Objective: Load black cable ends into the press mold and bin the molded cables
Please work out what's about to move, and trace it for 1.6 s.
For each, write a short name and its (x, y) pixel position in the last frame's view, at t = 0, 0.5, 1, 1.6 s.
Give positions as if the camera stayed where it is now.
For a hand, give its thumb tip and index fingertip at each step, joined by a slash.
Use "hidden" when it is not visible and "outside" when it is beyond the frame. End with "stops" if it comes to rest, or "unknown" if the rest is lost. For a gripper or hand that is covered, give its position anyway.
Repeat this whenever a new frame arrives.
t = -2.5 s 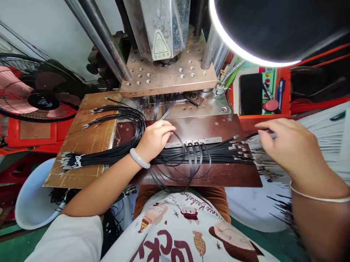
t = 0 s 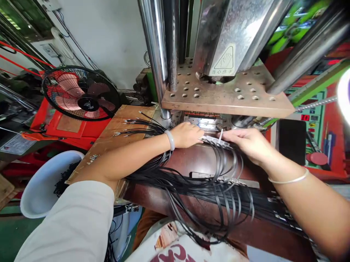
slotted metal fixture bar: (224, 179) (224, 179) (224, 179) (214, 171)
slotted metal fixture bar: (214, 141) (226, 159) stops
small bunch of flat black cables: (219, 164) (271, 215) (188, 164) (158, 156)
left hand: (201, 139)/(197, 133) (254, 199)/(251, 209) (243, 134)/(239, 150) (173, 142)/(174, 136)

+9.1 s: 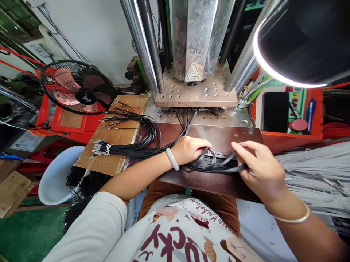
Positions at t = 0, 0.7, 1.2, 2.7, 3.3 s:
left hand: (205, 148)/(210, 149) (198, 145)/(196, 145) (198, 146)/(204, 147) (195, 140)/(192, 142) (192, 144)/(199, 147)
right hand: (241, 157)/(230, 144) (220, 154)/(214, 153) (256, 174)/(247, 170) (230, 147)/(226, 146) (241, 149)/(232, 142)

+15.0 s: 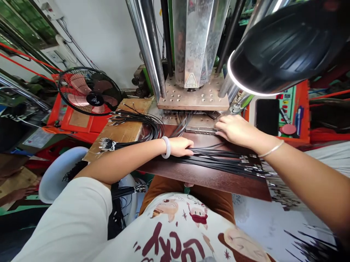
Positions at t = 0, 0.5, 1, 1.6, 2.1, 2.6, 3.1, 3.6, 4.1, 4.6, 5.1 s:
slotted metal fixture bar: (203, 131) (209, 128) (209, 128) (209, 128) (194, 141) (196, 145) stops
small bunch of flat black cables: (213, 151) (200, 151) (212, 156) (207, 144) (187, 131) (189, 134) (198, 163) (198, 167) (203, 166) (198, 163) (197, 163)
left hand: (192, 156)/(189, 153) (194, 161)/(191, 156) (188, 154)/(184, 153) (195, 129)/(206, 126) (203, 122)/(204, 123) (202, 129)/(203, 126) (195, 140)/(199, 143) (196, 143)/(201, 146) (200, 148)/(199, 150) (189, 137)/(194, 139) (189, 140)/(195, 143)
right hand: (216, 133)/(218, 132) (213, 155)/(207, 146) (243, 159)/(242, 156) (239, 140)/(230, 130) (204, 144)/(203, 143) (202, 136)/(200, 138) (205, 146)/(201, 147) (206, 147)/(201, 147) (210, 146)/(207, 146) (209, 146)/(205, 148) (219, 143)/(217, 140)

